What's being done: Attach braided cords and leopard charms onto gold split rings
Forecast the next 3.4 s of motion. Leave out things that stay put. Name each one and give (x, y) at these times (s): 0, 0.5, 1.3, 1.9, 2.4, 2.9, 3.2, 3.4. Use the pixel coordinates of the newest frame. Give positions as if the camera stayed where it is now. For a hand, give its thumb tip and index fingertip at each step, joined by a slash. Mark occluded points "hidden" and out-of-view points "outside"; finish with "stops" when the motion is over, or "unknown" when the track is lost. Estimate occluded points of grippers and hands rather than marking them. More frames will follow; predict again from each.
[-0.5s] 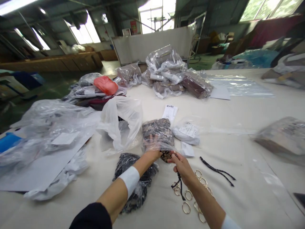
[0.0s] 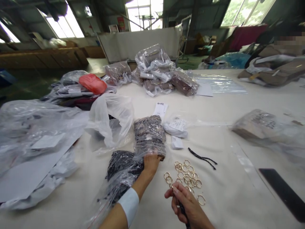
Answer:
black braided cord: (183, 211) (182, 221) outside outside outside outside outside (197, 227)
gold split ring: (172, 187) (174, 194) (178, 206) (171, 218) (170, 212) (173, 209) (173, 211) (172, 212)
leopard print charm: (152, 156) (161, 168) (168, 210) outside outside stops
left hand: (159, 157)/(157, 154) (159, 170)/(161, 168) (165, 202)/(167, 199) (167, 218)/(167, 218) (169, 216)/(171, 216) (169, 218)/(166, 207) (169, 216)/(165, 205) (169, 214)/(166, 208)

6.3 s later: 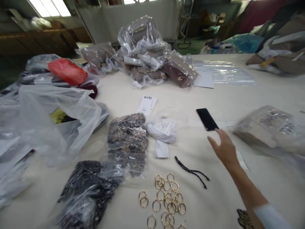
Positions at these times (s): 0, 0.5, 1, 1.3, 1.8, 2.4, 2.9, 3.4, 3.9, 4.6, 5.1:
gold split ring: hidden hidden (154, 190) outside outside outside outside outside outside outside outside
right hand: (210, 139)/(216, 131) (224, 210)/(225, 195) (154, 190)/(155, 190) outside outside outside outside outside outside outside outside

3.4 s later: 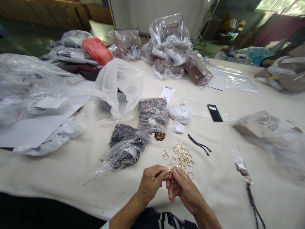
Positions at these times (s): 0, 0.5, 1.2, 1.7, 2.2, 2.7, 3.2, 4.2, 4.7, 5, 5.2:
gold split ring: (169, 174) (170, 171) (170, 180) (169, 180) (170, 173) (177, 177) (180, 172) (181, 165) (176, 164) (173, 165) (171, 166)
left hand: (169, 171)/(171, 175) (170, 175)/(173, 172) (169, 177)/(172, 175) (170, 175)/(172, 175) (166, 176)/(171, 173) (174, 175)/(174, 178) (165, 155)/(166, 152) (159, 140)/(160, 138) (157, 134)/(158, 134) (158, 145)/(158, 141) (146, 163)/(148, 164)
right hand: (173, 169)/(170, 179) (174, 169)/(173, 181) (170, 172)/(169, 183) (171, 174)/(167, 178) (176, 170)/(171, 164) (180, 178)/(176, 185) (182, 172)/(182, 183) (179, 168)/(181, 177) (177, 165)/(178, 174) (173, 167)/(173, 174) (169, 167)/(171, 175)

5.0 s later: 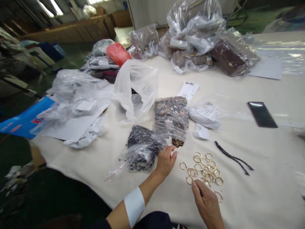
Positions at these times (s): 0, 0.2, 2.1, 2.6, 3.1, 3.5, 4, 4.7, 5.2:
black braided cord: (234, 158) (234, 158) hidden (196, 214) (206, 188) (204, 192) (210, 175) (199, 202) (189, 192)
gold split ring: (193, 180) (189, 180) hidden outside (222, 207) (225, 198) (223, 200) (209, 217) (190, 207)
leopard print charm: hidden hidden hidden hidden (179, 142) (171, 137) (200, 189) (187, 209) (177, 228)
left hand: (175, 152)/(175, 148) (160, 171)/(162, 172) unknown

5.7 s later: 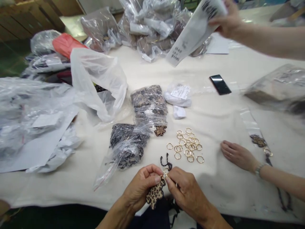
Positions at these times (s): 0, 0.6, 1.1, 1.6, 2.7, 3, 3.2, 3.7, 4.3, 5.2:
black braided cord: (167, 165) (168, 163) (212, 168) (239, 166) (292, 162) stops
gold split ring: (165, 174) (166, 170) (224, 173) (241, 170) (269, 165) stops
leopard print charm: (155, 193) (155, 186) (199, 172) (224, 171) (280, 167) stops
gold split ring: hidden hidden hidden (182, 154) (178, 148) (178, 154) (181, 160) (181, 167) (185, 159) (171, 164)
left hand: (162, 178)/(161, 175) (162, 173)/(159, 172) (197, 164)/(199, 167) (184, 152)/(183, 153) (178, 143)/(178, 150) (175, 151)/(179, 159) (177, 155)/(181, 164) (179, 168)/(183, 175) (161, 148)/(164, 149) (122, 154)/(125, 149)
right hand: (168, 177)/(171, 188) (171, 178)/(169, 182) (234, 175)/(234, 186) unknown

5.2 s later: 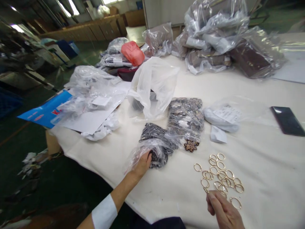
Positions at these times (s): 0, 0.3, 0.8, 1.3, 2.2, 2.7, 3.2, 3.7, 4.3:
gold split ring: (206, 190) (206, 197) (200, 197) (202, 198) (199, 195) (224, 211) (223, 210) (216, 208) (227, 208)
black braided cord: hidden hidden hidden (148, 169) (183, 199) (191, 195) (210, 209) (203, 202) (211, 200)
left hand: (151, 153)/(153, 149) (146, 159)/(147, 157) (147, 172)/(151, 165) (150, 162)/(151, 158) (175, 217)/(175, 219) (197, 200)/(196, 196) (218, 216)/(220, 211) (210, 208)/(217, 209) (207, 194)/(209, 183)
right hand: (209, 194)/(209, 208) (209, 198)/(210, 214) (203, 199)/(204, 214) (205, 200)/(206, 216) (204, 197)/(205, 214) (230, 216)/outside (226, 214)/(226, 225) (220, 212)/(218, 226) (232, 209)/outside

